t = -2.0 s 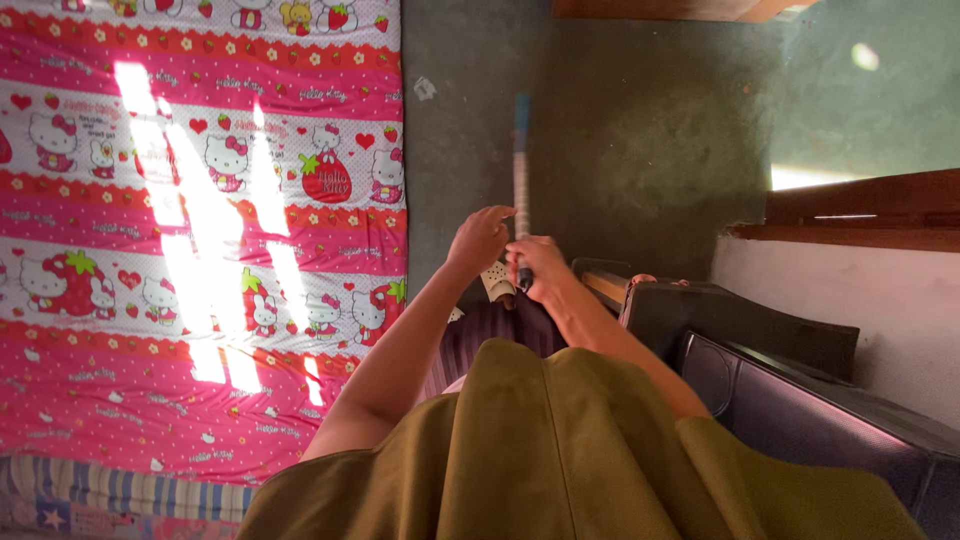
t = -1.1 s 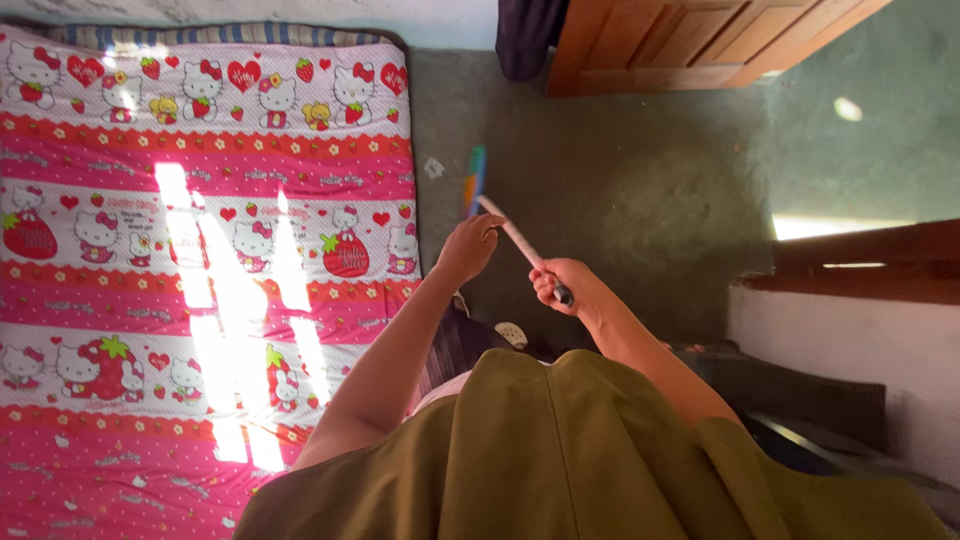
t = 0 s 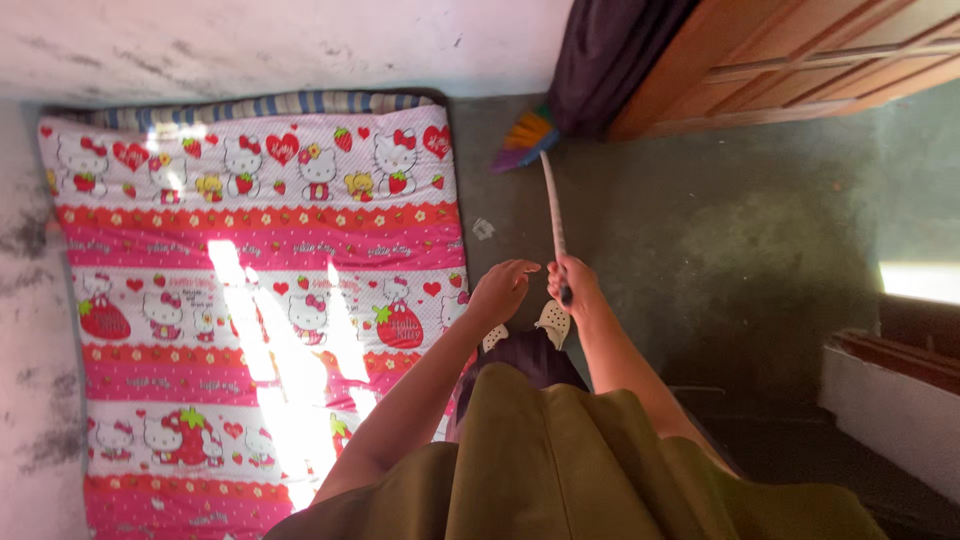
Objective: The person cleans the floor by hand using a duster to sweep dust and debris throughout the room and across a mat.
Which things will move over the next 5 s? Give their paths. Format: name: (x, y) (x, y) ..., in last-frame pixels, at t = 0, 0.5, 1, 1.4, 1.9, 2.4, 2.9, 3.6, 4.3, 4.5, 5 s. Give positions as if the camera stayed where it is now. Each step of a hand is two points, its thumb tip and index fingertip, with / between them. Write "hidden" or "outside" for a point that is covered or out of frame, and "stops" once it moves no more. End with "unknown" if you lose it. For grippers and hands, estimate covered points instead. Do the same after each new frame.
broom with multicolored bristles: (552, 195) (630, 262) (497, 158) (625, 223) (561, 270) (670, 262) (721, 310) (727, 359) (806, 345) (844, 336) (852, 363)
left hand: (523, 279)/(535, 268) (583, 263)/(597, 255) (514, 215)/(532, 208) (569, 224)/(585, 222) (617, 243)/(629, 246) (632, 268)/(645, 268) (664, 287)/(677, 290) (762, 371)/(776, 376) (859, 297)/(865, 308) (886, 274)/(891, 288) (900, 298)/(899, 313)
right hand: (562, 255)/(560, 260) (631, 333)/(627, 331) (509, 219)/(502, 224) (588, 279)/(582, 287) (559, 313)/(560, 309) (626, 342)/(630, 336) (668, 370)/(669, 372) (693, 420)/(693, 414) (762, 420)/(763, 411) (790, 454)/(805, 433) (837, 420)/(829, 419)

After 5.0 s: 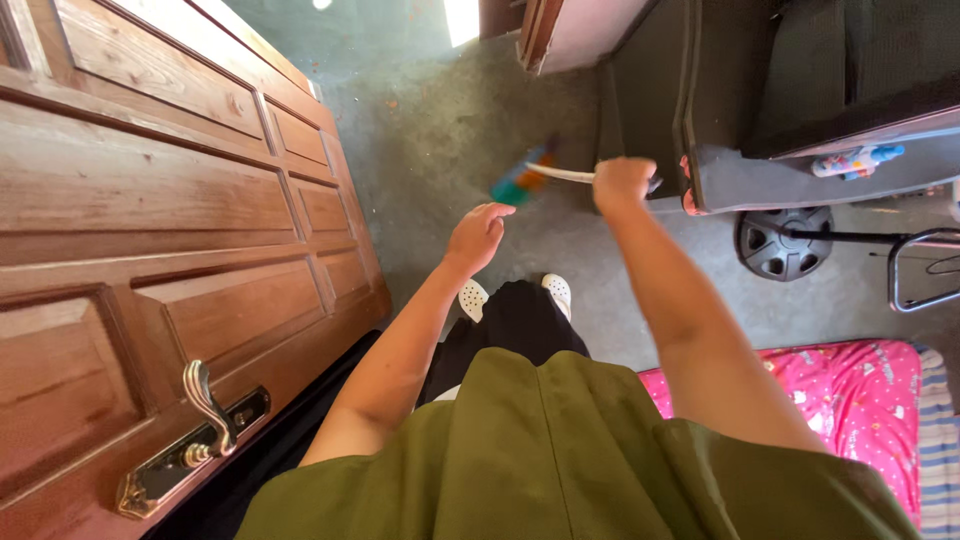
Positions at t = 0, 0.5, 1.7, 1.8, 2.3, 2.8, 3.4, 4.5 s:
broom with multicolored bristles: (558, 172) (619, 167) (531, 90) (539, 63) (489, 51) (608, 73) (442, 20) (459, 120)
left hand: (497, 219)/(509, 210) (508, 208)/(520, 199) (514, 127)/(520, 113) (519, 112)/(524, 98) (501, 110)/(504, 96) (490, 91)/(493, 77) (459, 131)/(457, 117) (421, 195)/(417, 180)
right hand: (612, 183)/(613, 182) (669, 181)/(675, 176) (581, 123)/(583, 125) (604, 90)/(604, 94) (541, 69)/(543, 74) (663, 57)/(666, 58) (515, 85)/(517, 80) (524, 135)/(532, 133)

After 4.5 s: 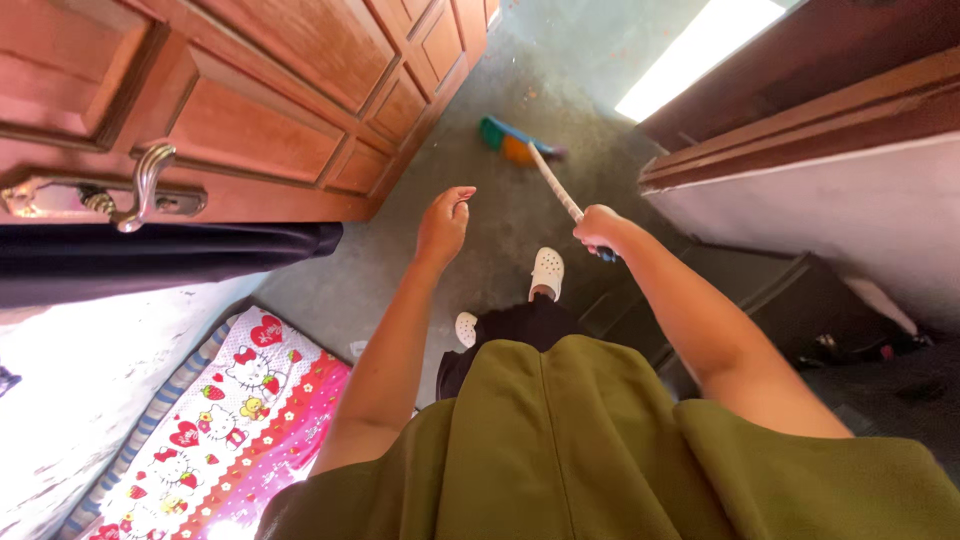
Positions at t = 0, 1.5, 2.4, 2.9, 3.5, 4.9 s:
broom with multicolored bristles: (549, 177) (476, 168) (554, 193) (539, 221) (560, 90) outside
left hand: (461, 204)/(471, 191) (510, 179)/(517, 169) (519, 160)/(528, 149) (521, 164)/(529, 151) (528, 162)/(538, 150) outside
right hand: (575, 237)/(582, 242) (533, 200)/(527, 207) (597, 228)/(604, 236) (602, 247)/(609, 247) (583, 150)/(585, 148) (631, 21)/(641, 24)

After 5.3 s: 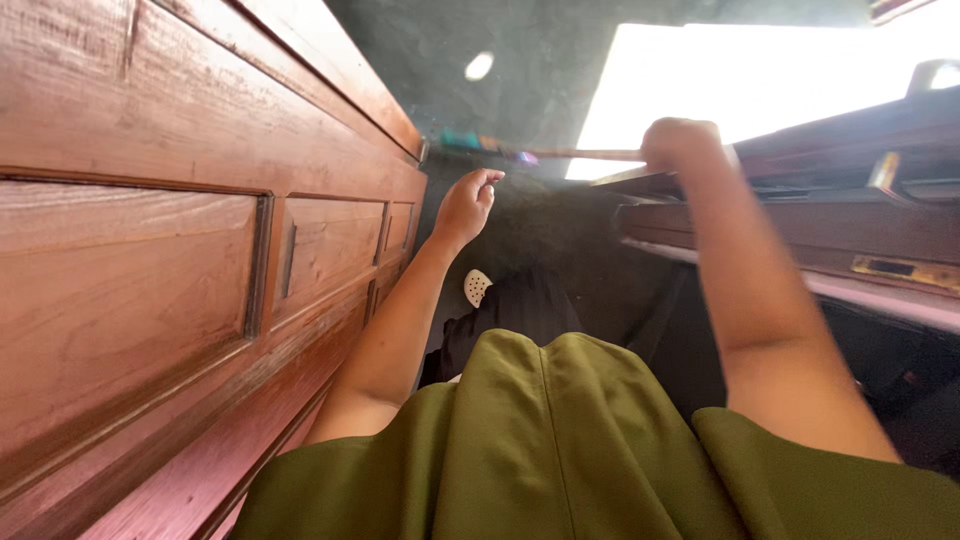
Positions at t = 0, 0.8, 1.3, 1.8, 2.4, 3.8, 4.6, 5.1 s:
broom with multicolored bristles: (558, 153) (632, 64) (614, 88) (633, 79) (584, 32) outside outside outside
left hand: (488, 187)/(498, 175) (538, 128)/(547, 118) (567, 77)/(576, 67) (562, 58)/(573, 53) (572, 24)/(583, 22) outside outside outside
right hand: (652, 167)/(650, 163) (719, 65)/(724, 74) (641, 107)/(643, 109) (701, 122)/(700, 127) (674, 108)/(669, 108) outside outside outside

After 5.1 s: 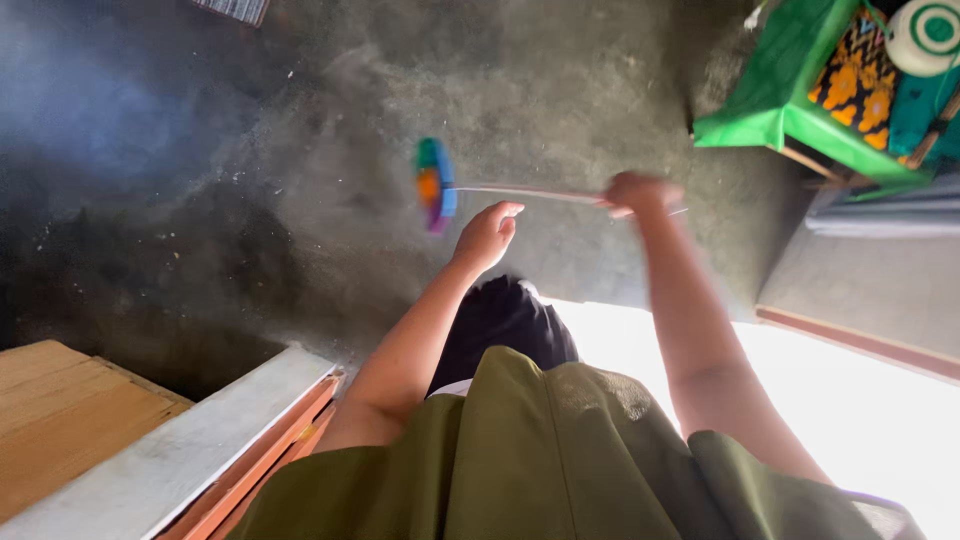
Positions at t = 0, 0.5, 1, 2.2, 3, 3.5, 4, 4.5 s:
broom with multicolored bristles: (518, 191) (522, 130) (456, 62) outside outside outside outside outside
left hand: (510, 222)/(516, 209) (471, 180)/(476, 166) (374, 110)/(378, 96) outside outside outside outside outside
right hand: (605, 212)/(613, 195) (551, 145)/(555, 143) (566, 35)/(573, 26) outside outside outside outside outside

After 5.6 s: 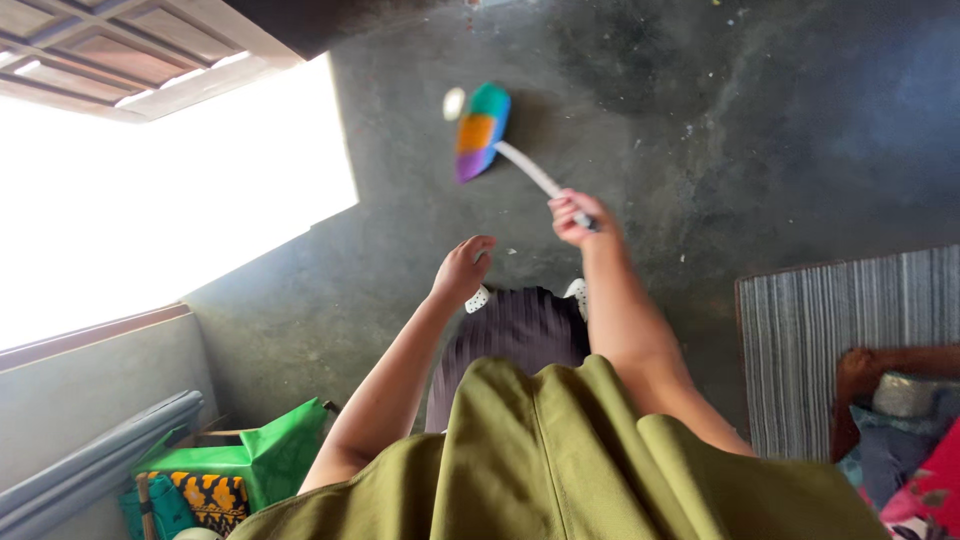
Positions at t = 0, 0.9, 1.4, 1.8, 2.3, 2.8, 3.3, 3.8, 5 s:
broom with multicolored bristles: (523, 165) (529, 217) (702, 203) (531, 287) (678, 302) (629, 368) (823, 305) (550, 293) (432, 107)
left hand: (485, 255)/(490, 240) (611, 252)/(619, 237) (583, 293)/(589, 276) (558, 354)/(567, 335) (574, 395)/(585, 379) (712, 413)/(727, 399) (735, 397)/(750, 382) (638, 295)/(649, 279) (497, 122)/(509, 109)
right hand: (561, 192)/(553, 198) (582, 274)/(581, 283) (703, 264)/(706, 269) (559, 364)/(561, 361) (661, 353)/(666, 355) (691, 431)/(696, 440) (780, 373)/(778, 367) (598, 315)/(605, 321) (483, 145)/(476, 147)

